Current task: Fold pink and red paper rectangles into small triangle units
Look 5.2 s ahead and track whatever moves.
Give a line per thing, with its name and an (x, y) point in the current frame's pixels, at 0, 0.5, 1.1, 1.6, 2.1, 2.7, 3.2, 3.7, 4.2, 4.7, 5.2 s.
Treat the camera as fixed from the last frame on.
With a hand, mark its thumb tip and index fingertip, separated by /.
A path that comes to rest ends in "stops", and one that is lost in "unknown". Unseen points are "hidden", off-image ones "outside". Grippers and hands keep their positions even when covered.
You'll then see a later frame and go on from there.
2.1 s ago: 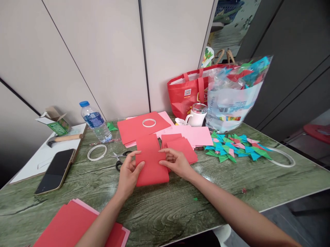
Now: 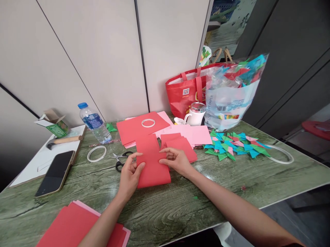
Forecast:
red paper rectangle: (153, 169) (153, 170) (156, 175) (156, 176) (157, 177) (154, 163) (156, 160) stops
left hand: (146, 163)/(141, 155) (146, 163)/(142, 154) (150, 167)/(149, 160) (151, 167)/(150, 159) (151, 168)/(150, 158) (153, 168)/(154, 166) (154, 168)/(155, 170) (154, 169)/(155, 172) (149, 166)/(148, 170) (146, 163)/(149, 159) (145, 163)/(150, 159)
right hand: (160, 161)/(160, 154) (159, 161)/(159, 155) (159, 161)/(157, 161) (159, 162)/(158, 164) (158, 163)/(159, 168) (163, 153)/(163, 156) stops

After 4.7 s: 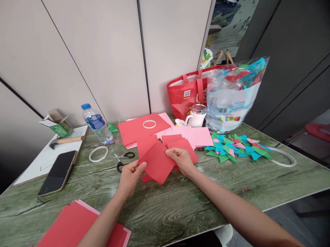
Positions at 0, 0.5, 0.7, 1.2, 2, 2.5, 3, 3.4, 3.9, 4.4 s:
red paper rectangle: (157, 163) (157, 162) (158, 163) (159, 173) (152, 160) (151, 159) (148, 157) (145, 154) (156, 156) (175, 148)
left hand: (147, 164)/(150, 160) (146, 163)/(151, 160) (146, 162)/(148, 153) (153, 173)/(156, 161) (149, 167)/(151, 156) (152, 170)/(150, 154) (150, 168)/(147, 153) (147, 164)/(141, 149) (153, 169)/(151, 154) (157, 182)/(156, 162)
right hand: (166, 152)/(165, 155) (166, 152)/(165, 155) (166, 152)/(165, 155) (163, 158)/(163, 162) (158, 171)/(157, 155) (158, 170)/(156, 163) (161, 166)/(160, 154) (164, 158)/(164, 150) (166, 153)/(164, 149) (186, 146)/(180, 138)

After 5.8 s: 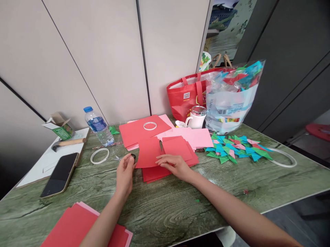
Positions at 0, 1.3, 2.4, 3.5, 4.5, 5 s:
red paper rectangle: (150, 154) (154, 170) (156, 172) (156, 173) (159, 179) (159, 163)
left hand: (134, 157)/(133, 154) (145, 162)/(143, 153) (148, 164)/(145, 158) (148, 165)/(145, 158) (153, 169)/(153, 165) (157, 172)/(156, 164)
right hand: (162, 165)/(157, 165) (163, 160)/(159, 158) (162, 162)/(159, 157) (162, 162)/(159, 158) (161, 165)/(158, 166) (167, 153)/(165, 155)

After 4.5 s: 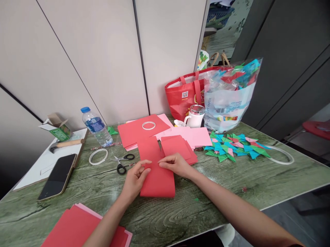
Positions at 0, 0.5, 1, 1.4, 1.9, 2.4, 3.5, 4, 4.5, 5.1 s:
red paper rectangle: (158, 179) (158, 163) (157, 163) (157, 162) (159, 162) (158, 163) (157, 162) (157, 159) (156, 155) (165, 193)
left hand: (152, 169)/(152, 165) (156, 172)/(155, 164) (156, 171)/(156, 170) (151, 168)/(153, 165) (147, 165)/(150, 161) (145, 164)/(148, 162) (161, 177)/(166, 189) (160, 173)/(159, 184) (156, 171)/(154, 179) (158, 179)/(145, 186)
right hand: (160, 165)/(157, 166) (166, 153)/(164, 155) (166, 153)/(164, 155) (167, 152)/(165, 153) (167, 151)/(165, 153) (167, 152)/(165, 153) (167, 151)/(166, 152) (169, 150)/(166, 151) (165, 150)/(167, 151) (163, 171)/(159, 168)

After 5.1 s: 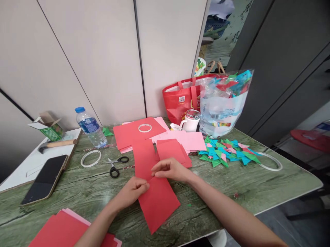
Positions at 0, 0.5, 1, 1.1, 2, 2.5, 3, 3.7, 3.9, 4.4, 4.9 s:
red paper rectangle: (158, 199) (160, 202) (158, 196) (158, 192) (172, 151) stops
red paper rectangle: (145, 156) (145, 156) (145, 156) (145, 156) (146, 158) (138, 158) (146, 171) (150, 175) (150, 175) (151, 180) (150, 181)
left hand: (151, 184)/(138, 191) (153, 185)/(140, 192) (150, 180)/(138, 191) (149, 178)/(141, 191) (147, 176)/(149, 176) (121, 158)/(125, 159) (139, 173)/(134, 152) (143, 170)/(141, 158) (145, 173)/(141, 159) (147, 175)/(142, 164) (146, 173)/(141, 164)
right hand: (157, 176)/(153, 173) (165, 175)/(162, 178) (164, 167)/(165, 168) (164, 170)/(165, 169) (156, 177)/(153, 168) (158, 171)/(154, 172) (159, 166)/(160, 168) (160, 164)/(157, 158) (160, 164)/(157, 158) (158, 168)/(154, 163) (158, 168)/(154, 163)

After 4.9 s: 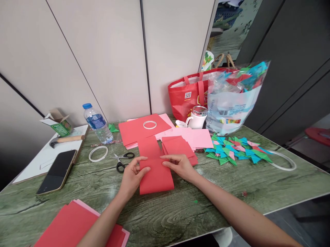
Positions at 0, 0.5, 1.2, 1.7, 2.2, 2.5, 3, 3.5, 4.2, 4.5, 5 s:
red paper rectangle: (156, 176) (156, 176) (157, 176) (156, 176) (156, 176) (159, 183) (158, 166) (158, 166) (158, 164) stops
left hand: (151, 168)/(147, 160) (151, 167)/(147, 161) (149, 166)/(147, 159) (148, 166)/(148, 160) (149, 167)/(148, 162) (153, 173)/(155, 168) (155, 171)/(151, 159) (156, 172)/(155, 170) (150, 167)/(151, 165) (147, 164)/(151, 166) (147, 165)/(152, 171)
right hand: (163, 163)/(159, 159) (163, 164)/(159, 159) (163, 164)/(160, 160) (163, 164)/(161, 159) (162, 165)/(159, 161) (161, 168)/(158, 171) (167, 157)/(165, 160) (167, 156)/(165, 158) stops

